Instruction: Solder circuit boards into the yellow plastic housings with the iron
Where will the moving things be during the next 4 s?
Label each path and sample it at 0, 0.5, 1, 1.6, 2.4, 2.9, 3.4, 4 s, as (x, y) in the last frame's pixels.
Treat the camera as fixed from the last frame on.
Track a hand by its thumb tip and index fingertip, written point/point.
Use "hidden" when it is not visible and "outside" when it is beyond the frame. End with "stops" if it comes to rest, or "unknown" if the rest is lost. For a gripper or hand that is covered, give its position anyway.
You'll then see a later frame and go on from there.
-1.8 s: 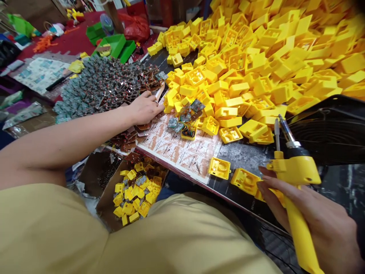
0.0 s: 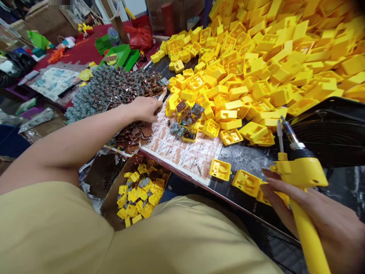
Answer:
yellow soldering iron: (298, 190) (232, 68) (159, 91) (156, 91) (172, 68) hidden hidden outside
small circuit board with wired buzzer: hidden hidden hidden hidden (138, 114) (225, 156) outside outside
left hand: (156, 120)/(158, 113) (141, 110)/(150, 111) (156, 118)/(159, 119) (154, 116)/(157, 119) (143, 98)/(139, 103) (234, 143)/(228, 145) outside/(352, 226) outside
right hand: (265, 187)/(261, 174) (197, 104)/(205, 86) (153, 102)/(154, 93) (156, 99)/(151, 93) (169, 89)/(167, 81) unknown

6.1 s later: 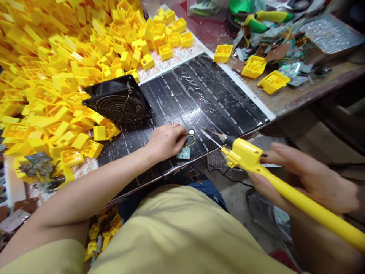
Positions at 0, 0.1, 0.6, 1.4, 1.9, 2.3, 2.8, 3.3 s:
yellow soldering iron: (268, 177) (268, 179) (259, 190) (262, 197) (251, 192) (247, 192) (248, 192) (255, 195)
right hand: (247, 168)/(265, 142) (246, 174)/(259, 151) (234, 177)/(241, 172) (235, 180)/(240, 179) (227, 175)/(231, 177) (232, 180)/(230, 179) (230, 178)/(230, 179) (235, 180)/(233, 178)

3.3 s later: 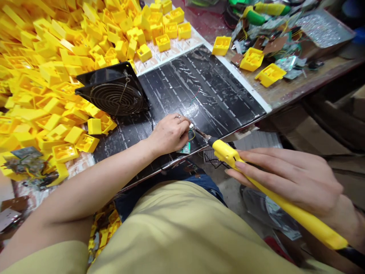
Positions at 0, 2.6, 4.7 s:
yellow soldering iron: (255, 181) (127, 182) (119, 157)
left hand: (185, 132)/(184, 134) (90, 184)/(96, 181) (70, 184)/(74, 173)
right hand: (235, 169)/(234, 166) (131, 174)/(103, 170) (127, 182)/(110, 175)

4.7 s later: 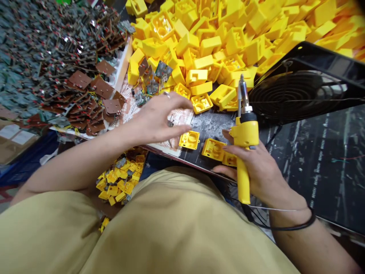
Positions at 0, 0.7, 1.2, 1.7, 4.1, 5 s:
yellow soldering iron: (244, 145) (251, 169) (258, 192) (251, 190) hidden (269, 188)
left hand: (186, 126)/(187, 117) (181, 130)/(180, 132) (180, 131)/(178, 134) (181, 132)/(177, 133) (172, 122)/(175, 125) (178, 138)/(178, 140)

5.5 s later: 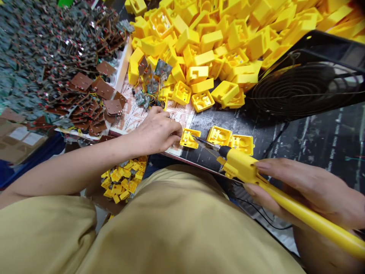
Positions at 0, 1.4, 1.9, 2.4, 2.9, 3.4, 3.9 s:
yellow soldering iron: (265, 185) (275, 178) (214, 130) (235, 139) (199, 127) (222, 127) (251, 129)
small circuit board with wired buzzer: hidden hidden (168, 135) (188, 124) (181, 128) (191, 138) (190, 138)
left hand: (176, 137)/(175, 140) (182, 138)/(177, 140) (165, 141)/(160, 130) (187, 122)/(198, 125) (158, 136)/(163, 133) (182, 119)/(177, 126) (182, 122)/(180, 126)
right hand: (247, 183)/(254, 163) (254, 189)/(283, 150) (192, 154)/(196, 138) (197, 158)/(206, 144) (196, 139)/(183, 135) (205, 144)/(200, 136) (221, 143)/(224, 133)

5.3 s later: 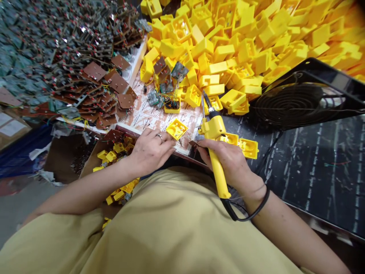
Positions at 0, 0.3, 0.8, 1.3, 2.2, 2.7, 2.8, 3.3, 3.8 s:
yellow soldering iron: (214, 146) (218, 148) (237, 138) (224, 136) (220, 125) (280, 188) (261, 192) (237, 194) (231, 190)
small circuit board with wired buzzer: (192, 145) (192, 146) (189, 139) (190, 138) (194, 132) hidden hidden hidden hidden
left hand: (174, 147)/(173, 145) (181, 136)/(184, 132) (191, 138)/(191, 143) (192, 137)/(191, 141) (188, 129)/(186, 129) stops
right hand: (201, 149)/(198, 145) (199, 150)/(202, 144) (200, 148)/(216, 134) (201, 140)/(208, 133) (203, 135)/(204, 127) (261, 183)/(287, 153) (242, 184)/(254, 164) (222, 181)/(224, 177) (221, 182)/(217, 179)

